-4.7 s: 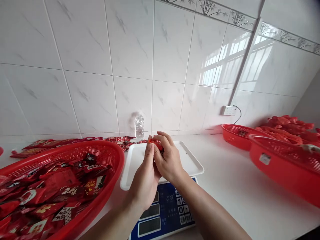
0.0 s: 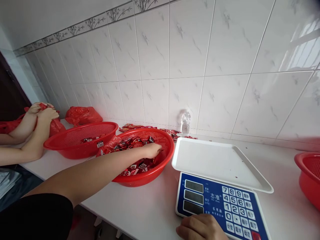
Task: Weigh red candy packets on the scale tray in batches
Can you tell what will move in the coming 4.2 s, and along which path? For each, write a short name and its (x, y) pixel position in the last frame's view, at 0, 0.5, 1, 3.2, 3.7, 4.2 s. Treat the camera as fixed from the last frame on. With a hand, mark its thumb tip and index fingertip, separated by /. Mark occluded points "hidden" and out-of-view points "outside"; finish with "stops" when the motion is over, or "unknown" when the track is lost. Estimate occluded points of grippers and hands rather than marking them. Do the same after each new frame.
red and yellow candy packet: hidden hidden (161, 145) (202, 155) stops
left hand: (160, 152)/(160, 155) (165, 159)/(161, 150) (160, 144)/(162, 140) (160, 161)/(156, 148) (161, 165)/(162, 155) (157, 151)/(162, 150)

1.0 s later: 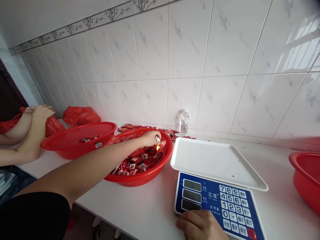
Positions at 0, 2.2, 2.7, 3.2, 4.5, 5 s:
red and yellow candy packet: (159, 145) (200, 154) stops
left hand: (159, 144)/(161, 140) (159, 161)/(154, 148) (160, 165)/(161, 155) (156, 151)/(161, 150) (154, 150)/(155, 143) (152, 158)/(157, 155)

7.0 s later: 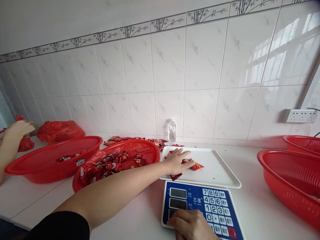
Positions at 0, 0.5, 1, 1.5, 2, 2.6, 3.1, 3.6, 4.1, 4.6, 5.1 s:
red and yellow candy packet: (195, 165) (190, 163) (187, 163) (187, 163) (187, 163) (187, 163) (186, 160) (185, 157) hidden hidden hidden
dark red square candy packet: (175, 176) (175, 176) (175, 176) (175, 176) (173, 172) (168, 171) (168, 171) (169, 170) (170, 168) hidden hidden
left hand: (195, 163)/(190, 153) (186, 161)/(186, 155) (169, 195)/(172, 194) (162, 189)/(166, 189) (164, 191)/(167, 196) (164, 191)/(168, 197) (164, 190)/(167, 197) (164, 191)/(167, 197) stops
right hand: (176, 225)/(166, 228) (179, 225)/(167, 227) (190, 211)/(180, 207) (176, 172)/(175, 172) (173, 165)/(179, 165) (166, 170)/(173, 170) (170, 163)/(177, 151) (162, 161)/(168, 155) (168, 162)/(172, 155) stops

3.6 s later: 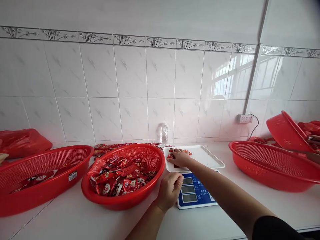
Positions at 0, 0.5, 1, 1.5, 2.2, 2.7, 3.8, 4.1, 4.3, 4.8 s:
small red and black candy packet: (172, 151) (172, 151) (172, 151) (172, 151) (172, 151) (165, 149) (172, 158) (173, 161) (173, 162) (178, 159)
right hand: (167, 159)/(170, 154) (173, 159)/(173, 153) (174, 161)/(172, 153) (174, 160)/(173, 154) (177, 152)/(179, 150) (164, 152)/(168, 149) (175, 157)/(175, 153) (179, 161)/(176, 157) (179, 163)/(172, 156) (179, 157)/(174, 158)

